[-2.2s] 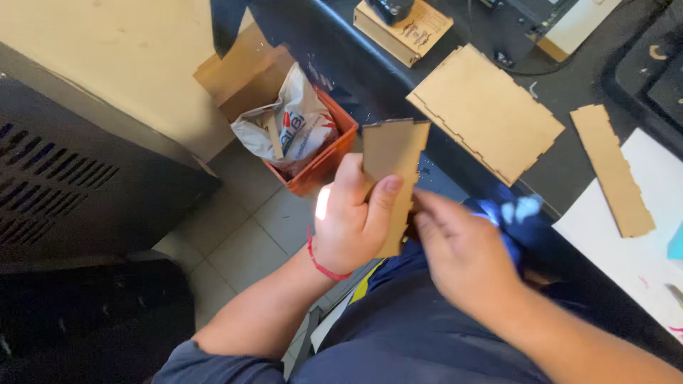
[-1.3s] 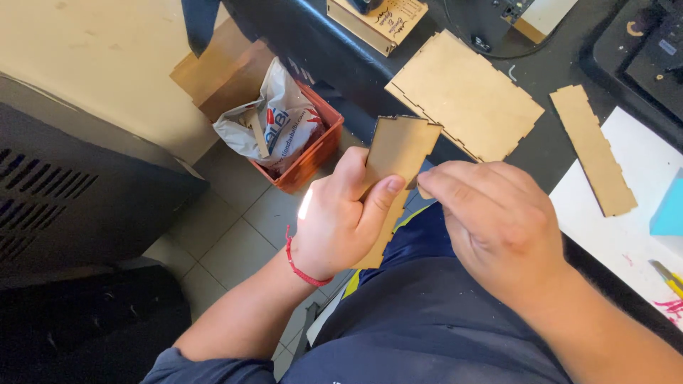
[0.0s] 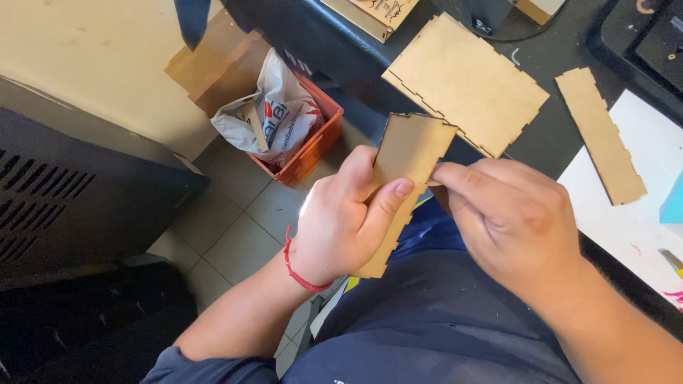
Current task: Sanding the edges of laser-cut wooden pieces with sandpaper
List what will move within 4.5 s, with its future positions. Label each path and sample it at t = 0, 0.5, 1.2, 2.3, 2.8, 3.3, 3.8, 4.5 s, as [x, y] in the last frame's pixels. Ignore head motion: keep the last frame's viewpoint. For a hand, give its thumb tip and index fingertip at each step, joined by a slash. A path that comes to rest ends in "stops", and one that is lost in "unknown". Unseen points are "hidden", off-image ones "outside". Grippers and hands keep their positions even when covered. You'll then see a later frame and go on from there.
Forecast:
narrow notched wooden panel: [399, 192] [397, 190] [397, 188] [403, 172] [401, 170] [405, 170] stops
small reddish-brown sandpaper piece: [441, 194] [447, 207] [450, 188] [424, 209] [423, 204] [432, 188] [430, 202] [423, 212]
left hand: [403, 185]/[376, 175] [401, 184]/[379, 171] [401, 173]/[372, 177] [405, 159]/[387, 152] [404, 163]/[381, 154] [410, 166]/[386, 160] [411, 164]/[383, 160] [415, 168]/[396, 158]
right hand: [446, 177]/[433, 174] [471, 190]/[440, 193] [489, 177]/[471, 176] [437, 200]/[418, 181] [440, 204]/[421, 189] [448, 191]/[427, 180] [453, 196]/[430, 193] [459, 201]/[428, 193]

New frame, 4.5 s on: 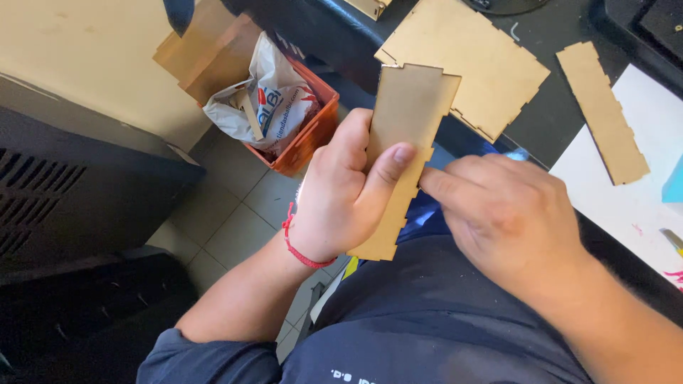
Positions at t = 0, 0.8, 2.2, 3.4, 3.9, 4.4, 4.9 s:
narrow notched wooden panel: [400, 158] [379, 145] [394, 145] [409, 145] [382, 133] [384, 137] [393, 133]
small reddish-brown sandpaper piece: [417, 197] [410, 208] [422, 201] [428, 200] [440, 181] [441, 206] [438, 221]
left hand: [407, 151]/[388, 141] [382, 128]/[373, 116] [395, 125]/[391, 115] [415, 144]/[394, 127] [383, 123]/[375, 105] [385, 115]/[384, 102] [394, 125]/[387, 108]
right hand: [454, 185]/[422, 177] [423, 210]/[406, 185] [450, 202]/[416, 193] [443, 185]/[423, 192] [467, 169]/[473, 176] [472, 199]/[458, 214] [460, 222]/[457, 240]

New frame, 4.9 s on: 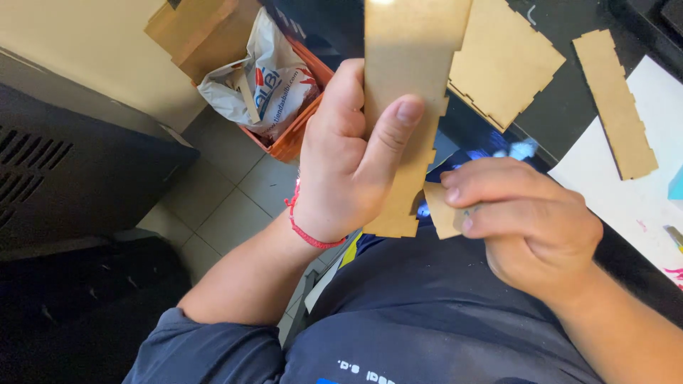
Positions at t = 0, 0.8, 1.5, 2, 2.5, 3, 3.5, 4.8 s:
narrow notched wooden panel: [406, 112] [409, 115] [389, 102] [391, 104] [379, 101] [386, 106] [376, 106] [410, 105]
small reddish-brown sandpaper piece: [446, 210] [460, 183] [422, 206] [427, 206] [432, 206] [438, 206] [440, 226] [428, 196]
left hand: [409, 102]/[399, 85] [413, 104]/[405, 80] [393, 91]/[380, 73] [397, 85]/[387, 75] [379, 75]/[375, 66] [383, 65]/[384, 61] [367, 66]/[373, 55] [416, 78]/[409, 76]
right hand: [469, 211]/[465, 230] [494, 169]/[516, 137] [428, 211]/[414, 186] [438, 211]/[409, 190] [465, 203]/[423, 180] [456, 202]/[434, 204] [459, 225]/[434, 219] [439, 208]/[418, 200]

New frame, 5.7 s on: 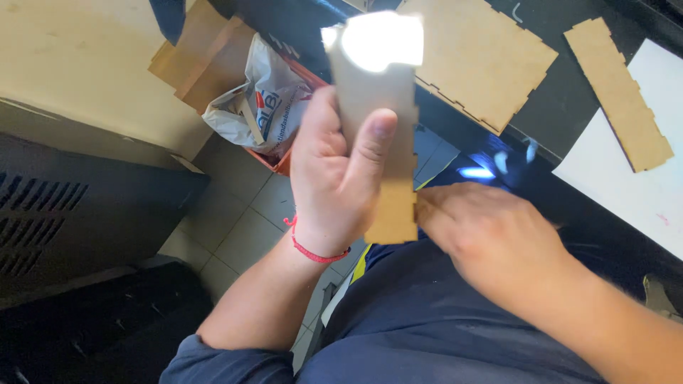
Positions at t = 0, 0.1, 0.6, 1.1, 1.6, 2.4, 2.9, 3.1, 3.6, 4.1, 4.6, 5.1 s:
narrow notched wooden panel: [382, 130] [377, 117] [373, 121] [334, 105] [318, 105] [328, 105] [333, 107] [351, 118] [353, 122] [337, 122] [352, 130] [362, 133]
small reddish-brown sandpaper piece: hidden hidden hidden [402, 230] [400, 238] [403, 201] [409, 192] [411, 188] [402, 213] [448, 184] [454, 232] [440, 233]
left hand: [383, 116]/[373, 105] [374, 110]/[363, 94] [377, 114]/[365, 96] [318, 90]/[317, 86] [299, 89]/[297, 77] [328, 103]/[314, 81] [324, 92]/[320, 80] [348, 95]/[346, 71] [356, 99]/[346, 71] [323, 89]/[327, 60] [343, 95]/[345, 86] [357, 105]/[353, 89]
right hand: [438, 232]/[416, 209] [456, 211]/[420, 182] [426, 218]/[407, 204] [419, 223]/[388, 203] [418, 232]/[398, 223] [421, 208]/[404, 172] [423, 191]/[394, 192] [444, 183]/[409, 184] [418, 213]/[401, 214] [473, 172]/[497, 165] [427, 231]/[434, 231] [428, 225]/[416, 221]

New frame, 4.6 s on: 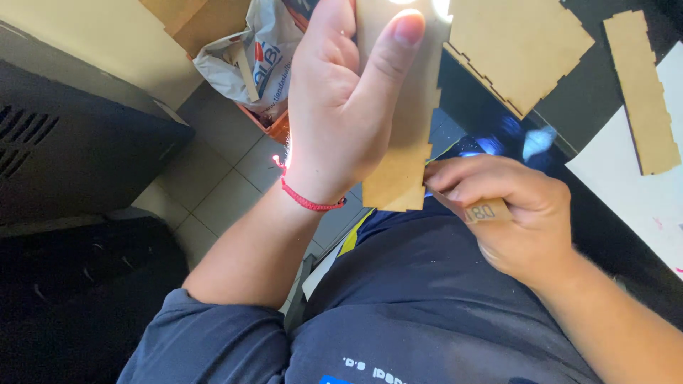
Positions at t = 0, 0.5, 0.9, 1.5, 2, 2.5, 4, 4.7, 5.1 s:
narrow notched wooden panel: [399, 73] [413, 77] [414, 79] [410, 75] [403, 61] [432, 54] [379, 47] [455, 137] [433, 228]
small reddish-brown sandpaper piece: [475, 208] [462, 207] [466, 224] [464, 215] [433, 192] [446, 175] [412, 185] [591, 111] [495, 163]
left hand: [407, 21]/[397, 20] [423, 34]/[410, 22] [424, 32]/[413, 15] [414, 33]/[405, 15] [406, 28]/outside [443, 67]/[407, 41] [384, 28]/[359, 27] [463, 134]/[423, 123] [450, 225]/[415, 212]
right hand: [445, 205]/[454, 205] [448, 198]/[439, 192] [450, 223]/[442, 214] [481, 211]/[445, 198] [447, 203]/[440, 167] [451, 178]/[440, 133] [421, 186]/[399, 172] [667, 87]/[557, 33] [517, 180]/[477, 144]

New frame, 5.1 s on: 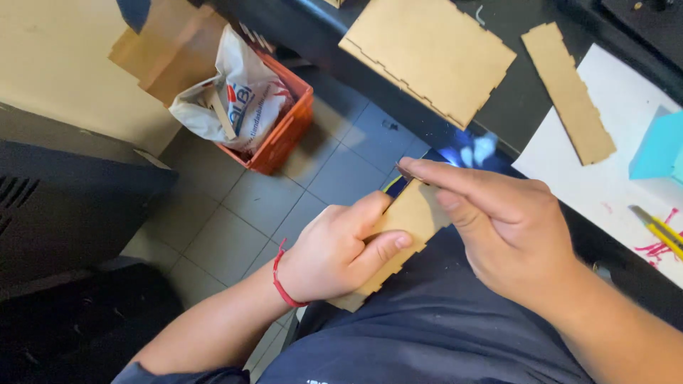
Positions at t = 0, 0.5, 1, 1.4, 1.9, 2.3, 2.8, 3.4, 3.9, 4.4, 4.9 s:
narrow notched wooden panel: [393, 243] [389, 242] [377, 262] [383, 279] [382, 264] [384, 243] [381, 232] [384, 240] [425, 141] [415, 155] [426, 159]
small reddish-brown sandpaper piece: [425, 181] [430, 196] [458, 200] [456, 242] [455, 228] [436, 215] [428, 203] [468, 192] [548, 185] [579, 209] [545, 249]
left hand: [406, 239]/[377, 231] [407, 243]/[381, 232] [389, 262]/[363, 254] [395, 281]/[374, 275] [396, 274]/[371, 260] [388, 251]/[370, 233] [386, 244]/[367, 228] [394, 255]/[368, 229] [475, 327]/[444, 277] [434, 141]/[450, 155] [460, 155]/[453, 131]
right hand: [442, 195]/[410, 166] [447, 209]/[426, 181] [492, 198]/[468, 180] [459, 249]/[472, 239] [459, 236]/[450, 221] [458, 231]/[434, 206] [446, 225]/[429, 197] [482, 187]/[458, 173] [530, 186]/[521, 140] [586, 221]/[571, 195] [541, 275]/[552, 267]

